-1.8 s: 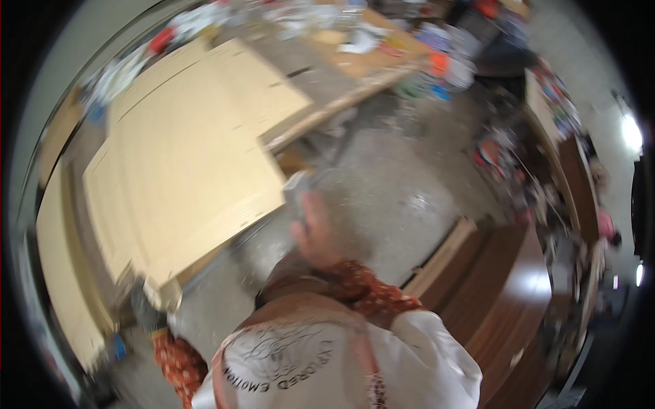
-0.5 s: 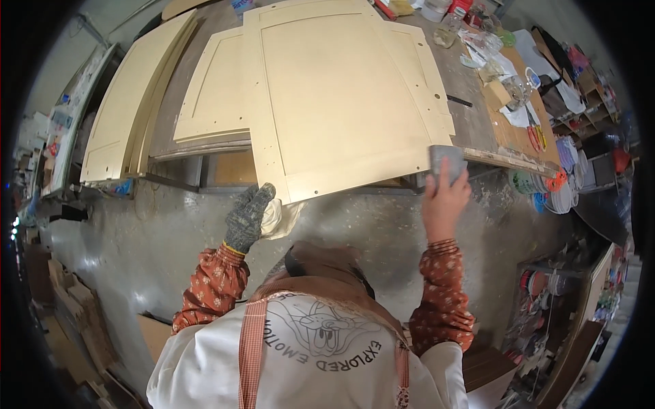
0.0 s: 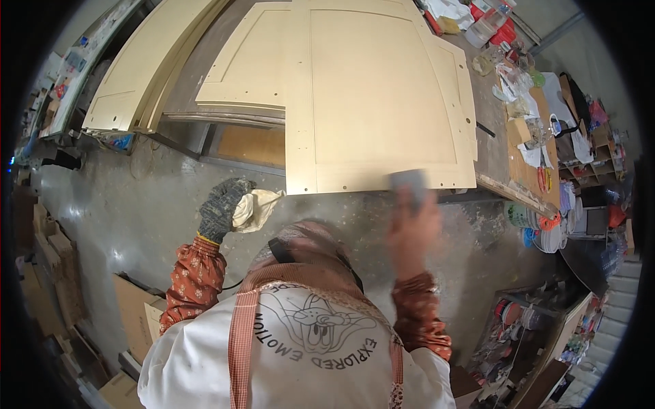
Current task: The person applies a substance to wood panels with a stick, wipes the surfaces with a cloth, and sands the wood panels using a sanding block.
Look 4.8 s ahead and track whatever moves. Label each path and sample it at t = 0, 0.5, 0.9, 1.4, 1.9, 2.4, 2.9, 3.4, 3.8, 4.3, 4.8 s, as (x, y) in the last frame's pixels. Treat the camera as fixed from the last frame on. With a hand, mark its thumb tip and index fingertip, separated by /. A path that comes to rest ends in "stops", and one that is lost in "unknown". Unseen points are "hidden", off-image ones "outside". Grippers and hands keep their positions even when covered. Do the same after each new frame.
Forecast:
cream wooden door panel: (374, 94) (374, 94) (374, 94) (374, 94) (374, 94) (374, 94) (374, 94) (368, 85) (368, 77) (375, 87) (383, 88)
grey sanding block: (408, 187) (419, 191) (449, 213) (478, 139) hidden hidden hidden (493, 125) stops
yellow sponge: (518, 131) (518, 131) (518, 131) hidden hidden hidden (435, 182) (392, 188) (297, 184) (340, 176) (420, 170)
crumpled cream cloth: (256, 209) (241, 188) (347, 179) (325, 177) (308, 176) (276, 182) (280, 161) (291, 162) (289, 161) (292, 163) (283, 163)
left hand: (247, 204)/(250, 186) (233, 181)/(232, 162) (338, 186)/(344, 163) (469, 201)/(470, 192) (330, 170)/(325, 173) (275, 175)/(271, 171) (300, 144)/(300, 129) (306, 140)/(315, 127) (317, 135)/(312, 129) (303, 145)/(315, 132) (291, 144)/(305, 131)
right hand: (401, 212)/(413, 187) (404, 211)/(417, 191) (430, 230)/(449, 214) (481, 150)/(494, 135) (365, 125)/(359, 100) (348, 126)/(336, 114) (450, 179)/(435, 160) (395, 190)/(406, 172) (317, 202)/(306, 196) (349, 194)/(343, 182) (406, 176)/(405, 174)

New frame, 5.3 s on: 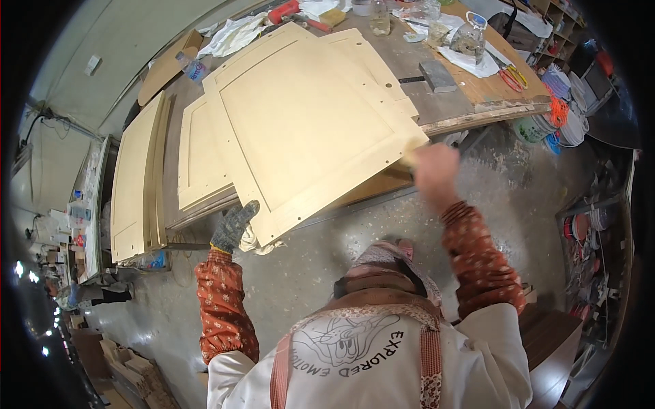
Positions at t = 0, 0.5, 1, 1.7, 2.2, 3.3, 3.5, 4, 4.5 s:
cream wooden door panel: (304, 123) (296, 124) (296, 124) (296, 124) (296, 124) (325, 138) (314, 125) stops
yellow sponge: (413, 153) (448, 141) (491, 174) (478, 117) (384, 33) stops
crumpled cream cloth: (256, 240) (238, 241) (232, 264) (224, 296) (248, 262) (412, 223) (404, 198) (379, 131) (295, 150)
left hand: (247, 221)/(255, 203) (231, 220)/(225, 216) (454, 160)/(454, 142) (214, 277)/(208, 286) (231, 239)/(231, 242) (398, 206)/(407, 192) (380, 188)/(388, 178) (406, 153)/(379, 132) (309, 161)/(296, 159)
right hand: (415, 165)/(411, 161) (454, 144)/(450, 137) (489, 174)/(498, 164) (480, 117)/(487, 104) (425, 134)/(425, 120) (428, 150)/(434, 152) (440, 154)/(434, 151) (437, 140)/(431, 143) (456, 122)/(431, 139)

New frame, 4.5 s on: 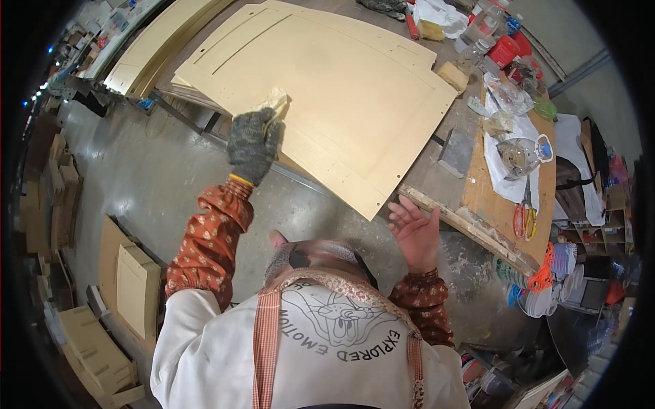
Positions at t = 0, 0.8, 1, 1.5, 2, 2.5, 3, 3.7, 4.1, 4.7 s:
cream wooden door panel: (333, 97) (333, 97) (333, 97) (327, 98) (327, 98) (320, 103) (302, 102) (301, 84) (311, 88) (302, 91)
grey sanding block: (456, 152) (456, 152) (456, 152) (456, 152) (456, 152) (456, 152) (456, 152) (456, 152) (459, 156) (479, 152)
crumpled cream cloth: (274, 106) (285, 124) (217, 81) (202, 82) (189, 83) (164, 123) (160, 109) hidden hidden (171, 183)
left hand: (277, 124)/(269, 114) (282, 144)/(283, 131) (217, 96)/(216, 85) (209, 60)/(203, 55) (192, 82)/(186, 76) (193, 127)/(204, 100) (188, 111)/(201, 89) (184, 130)/(194, 104) (210, 147)/(207, 114) (170, 155)/(157, 141)
right hand: (434, 203)/(399, 196) (415, 213)/(402, 202) (427, 229)/(417, 217) (331, 201)/(331, 175) (358, 186)/(355, 169) (377, 194)/(391, 160) (304, 186)/(300, 169) (350, 139)/(343, 120) (445, 168)/(467, 156) (462, 150)/(482, 140)

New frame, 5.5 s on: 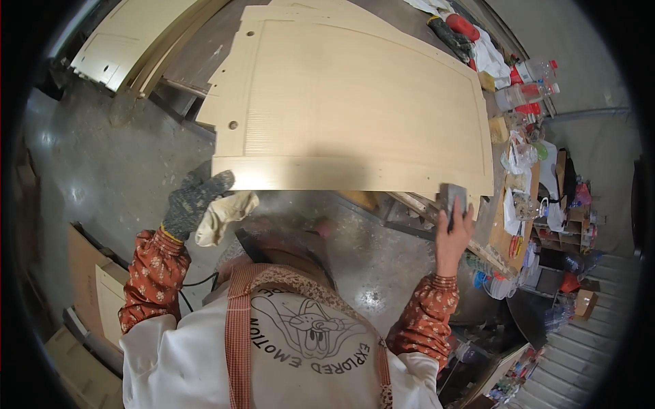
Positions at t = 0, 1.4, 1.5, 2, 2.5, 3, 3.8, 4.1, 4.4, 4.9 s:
cream wooden door panel: (353, 102) (368, 104) (369, 102) (372, 104) (371, 103) (374, 103) (375, 108) (374, 98) (367, 89) (371, 86)
grey sanding block: (452, 202) (441, 175) (452, 177) (452, 177) (492, 179) (492, 178) (308, 170) (379, 166) (333, 159) (270, 169)
crumpled cream cloth: (225, 215) (251, 225) (252, 225) (257, 219) (256, 217) (254, 216) (254, 216) (263, 214) (267, 211) (295, 229)
left hand: (225, 179)/(231, 166) (255, 185)/(263, 168) (254, 184)/(262, 167) (250, 181)/(254, 166) (246, 176)/(251, 165) (243, 174)/(249, 164) (250, 171)/(256, 160) (255, 168)/(264, 156) (253, 169)/(261, 156) (289, 205)/(279, 182)
right hand: (438, 211)/(452, 195) (424, 192)/(436, 172) (441, 188)/(452, 172) (444, 192)/(452, 172) (487, 185)/(494, 173) (487, 184)/(495, 174) (339, 196)/(311, 173) (398, 187)/(378, 169) (357, 177)/(333, 164) (301, 179)/(268, 169)

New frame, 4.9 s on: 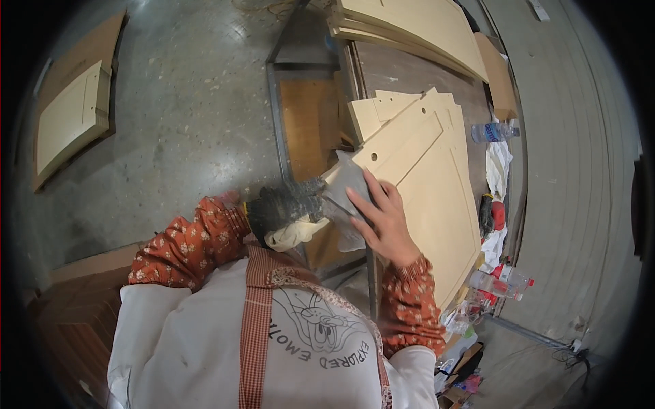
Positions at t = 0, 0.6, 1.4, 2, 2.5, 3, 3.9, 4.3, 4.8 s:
cream wooden door panel: (422, 199) (408, 214) stops
grey sanding block: (347, 190) (354, 169) (433, 330) hidden hidden hidden hidden hidden hidden
yellow sponge: (460, 295) (460, 295) (460, 295) (459, 288) (466, 301) (473, 314) (430, 112) (390, 130) (413, 120)
crumpled cream cloth: (295, 234) (280, 190) (291, 86) (272, 102) (396, 164) (421, 99) (256, 172) (263, 170) (301, 189)
left hand: (310, 215)/(319, 194) (286, 168)/(294, 157) (301, 92)/(298, 78) (270, 110)/(263, 90) (369, 191)/(393, 165) (413, 110)/(416, 98) (258, 184)/(257, 169) (265, 184)/(264, 167) (297, 211)/(301, 188)
right hand: (356, 218)/(350, 191) (343, 205)/(343, 172) (414, 326)/(427, 327) (459, 293)/(464, 288) (448, 282)/(455, 282) (476, 321)/(482, 320) (426, 119)/(438, 109) (401, 154)/(400, 123) (420, 137)/(419, 109)

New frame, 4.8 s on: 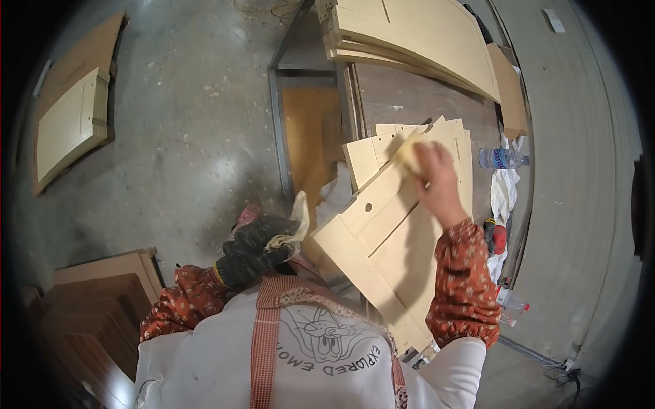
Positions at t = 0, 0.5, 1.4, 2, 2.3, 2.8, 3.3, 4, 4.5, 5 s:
cream wooden door panel: (404, 240) (404, 240) (404, 240) (404, 240) (404, 240) (404, 240) (413, 264) (413, 261) (420, 258) (430, 282)
yellow sponge: (412, 155) (358, 211) (352, 316) (398, 357) (395, 345) (353, 285) (408, 344) (415, 346) (436, 377) (436, 371)
crumpled cream cloth: (292, 227) (293, 229) (279, 279) (311, 299) (304, 297) (267, 241) (368, 263) (387, 255) (401, 243) (410, 287)
left hand: (287, 249)/(291, 226) (289, 251)/(292, 229) (281, 293)/(279, 277) (309, 311)/(311, 297) (303, 307)/(306, 293) (270, 259)/(270, 236) (346, 275)/(368, 269) (357, 269)/(384, 268) (360, 258)/(395, 254) (375, 309)/(403, 303)
right hand: (420, 173)/(420, 143) (371, 226)/(368, 185) (342, 301)/(340, 294) (380, 343)/(392, 336) (371, 327)/(390, 323) (330, 287)/(345, 274) (381, 330)/(398, 325) (396, 339)/(408, 337) (416, 362)/(430, 367) (416, 361)/(427, 365)

